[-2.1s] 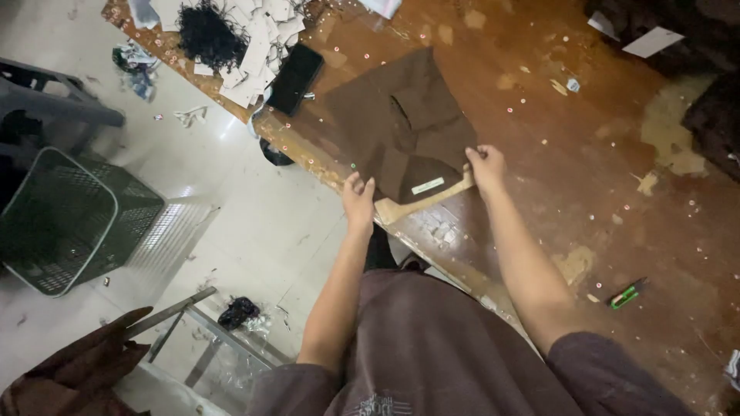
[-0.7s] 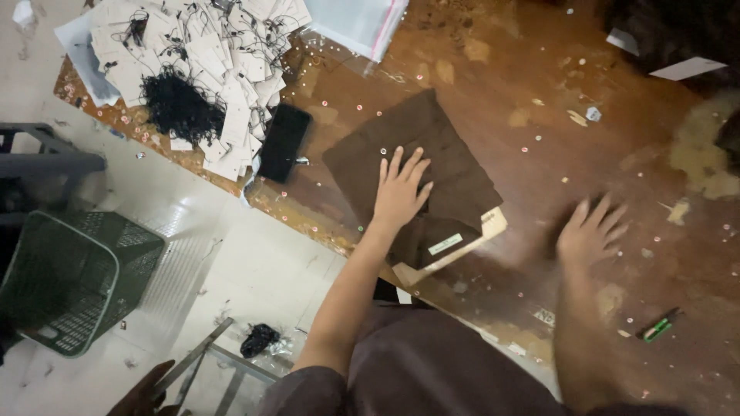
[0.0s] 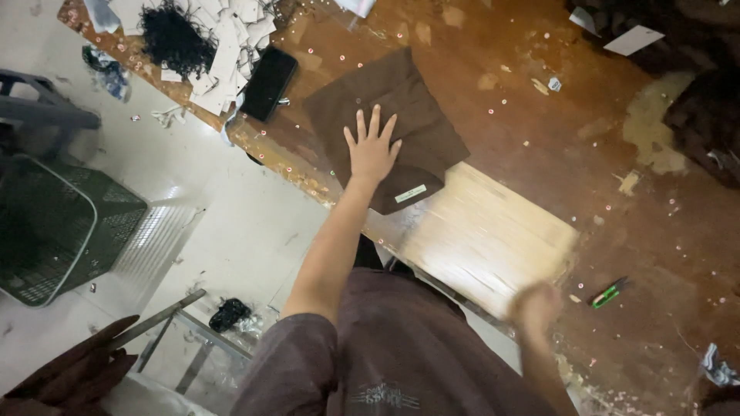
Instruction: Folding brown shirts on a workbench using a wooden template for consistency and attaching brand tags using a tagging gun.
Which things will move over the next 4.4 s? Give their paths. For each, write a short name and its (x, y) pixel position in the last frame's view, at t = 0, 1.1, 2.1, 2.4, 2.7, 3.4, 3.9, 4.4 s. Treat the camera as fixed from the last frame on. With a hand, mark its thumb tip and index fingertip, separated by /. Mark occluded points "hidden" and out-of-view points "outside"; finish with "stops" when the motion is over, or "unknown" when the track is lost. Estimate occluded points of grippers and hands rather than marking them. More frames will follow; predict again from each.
brown collared shirt: (387, 129) (350, 79) (351, 92) (363, 93) (366, 97) (362, 99) stops
wooden folding board: (488, 240) (532, 132) stops
white paper hang tag: hidden hidden (375, 166) (452, 197) (416, 182) (404, 186) (389, 189) (375, 191)
left hand: (399, 142)/(394, 116) outside (357, 168)/(371, 148) (371, 165)/(370, 163) (369, 177)/(373, 171) (361, 137)/(362, 137) (361, 153)/(365, 129) (368, 173)/(380, 144)
right hand: (542, 288)/(532, 291) (374, 106)/(381, 101) (457, 157)/(451, 154) (404, 175)/(403, 174) (385, 176)/(381, 177) (379, 195)/(384, 185) (389, 190)/(392, 188) (390, 173)/(389, 174)

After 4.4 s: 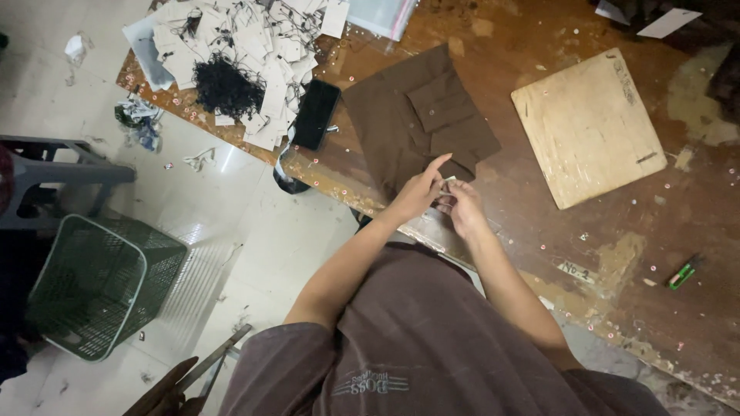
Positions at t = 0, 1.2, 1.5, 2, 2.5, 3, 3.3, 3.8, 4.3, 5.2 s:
brown collared shirt: (419, 119) (419, 115) (420, 115) (419, 112) (411, 117) outside outside outside hidden hidden
white paper hang tag: (444, 202) (441, 194) (441, 193) (440, 202) (441, 145) outside outside outside hidden hidden
left hand: (439, 185)/(449, 156) (441, 179)/(455, 159) (444, 178)/(453, 158) (414, 170)/(408, 156) (419, 151)/(397, 146) outside outside outside (328, 261)/(312, 240) outside
right hand: (449, 183)/(447, 184) (445, 181)/(445, 182) (446, 181)/(446, 182) (442, 209)/(449, 197) (437, 100)/(446, 99) outside outside outside (316, 249)/(299, 236) outside

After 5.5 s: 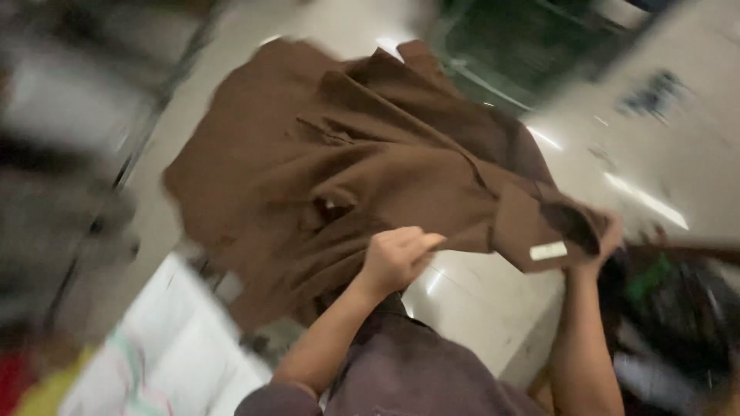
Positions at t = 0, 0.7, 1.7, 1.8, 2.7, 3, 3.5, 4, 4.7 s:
brown collared shirt: (393, 179) outside outside outside outside outside outside outside outside
left hand: (428, 243)/(441, 240) outside outside outside outside outside outside outside/(669, 405) outside
right hand: (591, 217)/(595, 216) outside outside outside outside outside outside outside outside

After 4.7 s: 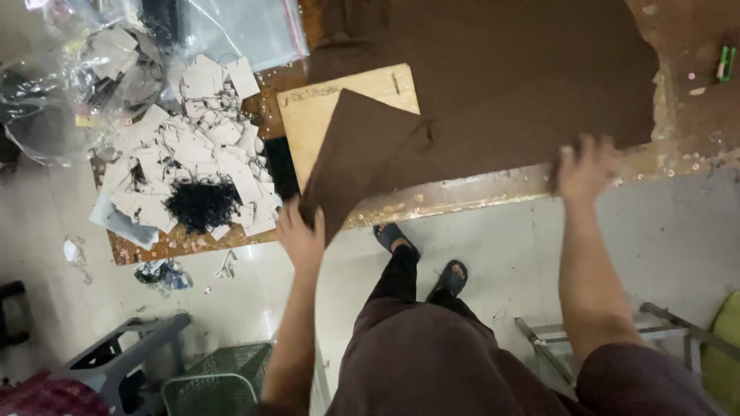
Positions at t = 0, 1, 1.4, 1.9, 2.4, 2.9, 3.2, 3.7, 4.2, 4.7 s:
brown collared shirt: (486, 98) (502, 49) (488, 50) (474, 91) (444, 106) (445, 118) (455, 123) (478, 108) (464, 113) (464, 117)
left hand: (318, 211)/(296, 197) (367, 156)/(357, 143) (358, 19)/(336, 13) (370, 145)/(363, 138) (365, 143)/(363, 143) (357, 141)/(374, 143) (370, 158)/(354, 140) (425, 135)/(411, 117) (651, 150)/(637, 112) (543, 157)/(545, 164)
right hand: (567, 148)/(585, 136) (604, 73)/(591, 55) outside (567, 80)/(580, 73) outside (414, 46)/(442, 28) (403, 102)/(403, 84) (424, 92)/(419, 67) (615, 50)/(633, 11) (604, 65)/(581, 60)

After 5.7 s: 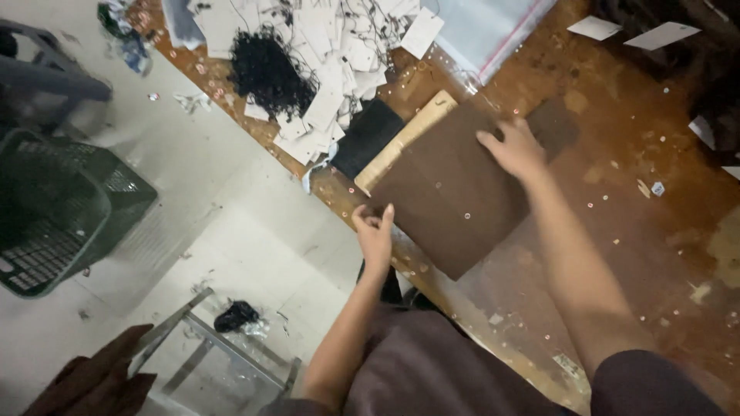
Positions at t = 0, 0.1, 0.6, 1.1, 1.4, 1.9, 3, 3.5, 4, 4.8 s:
wooden folding board: (405, 139) (409, 140) (528, 298) (497, 266) (538, 290) (595, 296) stops
brown collared shirt: (457, 191) (458, 193) (474, 225) (477, 216) (479, 215) (469, 187) (485, 187) (484, 193) stops
white paper hang tag: hidden hidden hidden hidden hidden hidden (418, 37) (463, 294) (472, 327) (453, 275)
left hand: (391, 208)/(365, 207) (393, 199)/(373, 199) (441, 307)/(451, 303) (441, 287)/(431, 270) (439, 271)/(426, 263) (410, 201)/(401, 195) (419, 38)/(421, 29) (484, 297)/(487, 289) (491, 324)/(487, 310) (470, 266)/(468, 260)
right hand: (473, 133)/(493, 125) (484, 159)/(499, 144) (549, 238)/(537, 234) (492, 279)/(493, 282) (575, 344)/(573, 343) (469, 210)/(481, 188) (481, 195)/(500, 176) (487, 290)/(480, 294) (484, 324)/(474, 312) (460, 262)/(458, 260)

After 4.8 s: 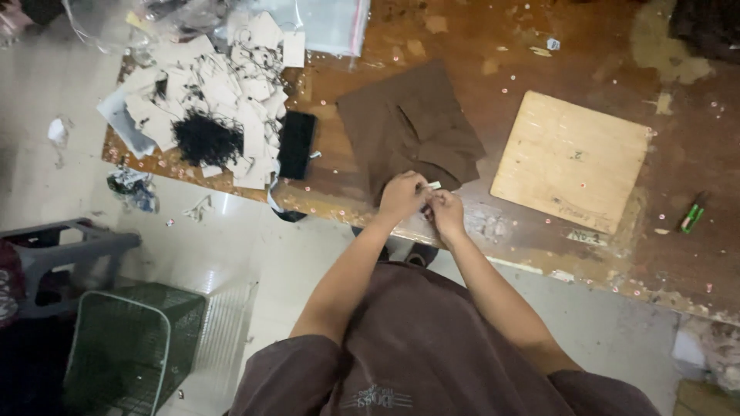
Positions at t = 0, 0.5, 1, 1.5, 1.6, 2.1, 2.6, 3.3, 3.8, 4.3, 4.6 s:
white paper hang tag: (425, 208) (416, 221) (441, 215) (451, 205) (442, 208) (437, 209) (429, 212) (429, 215) (423, 219) (419, 214) (412, 143)
left hand: (428, 190)/(426, 187) (421, 181)/(420, 181) (408, 161)/(411, 159) (409, 171)/(410, 155) (410, 174)/(412, 159) (419, 195)/(428, 176) (421, 198)/(433, 178) (420, 196)/(433, 176) (422, 198)/(427, 174) (404, 204)/(401, 190) (391, 182)/(393, 171)
right hand: (428, 196)/(427, 196) (426, 206)/(431, 193) (439, 217)/(434, 211) (444, 219)/(442, 217) (431, 226)/(431, 217) (433, 217)/(433, 214) (429, 199)/(429, 195) (430, 198)/(429, 195) (425, 202)/(422, 197) (414, 227)/(429, 215) (434, 146)/(427, 120)

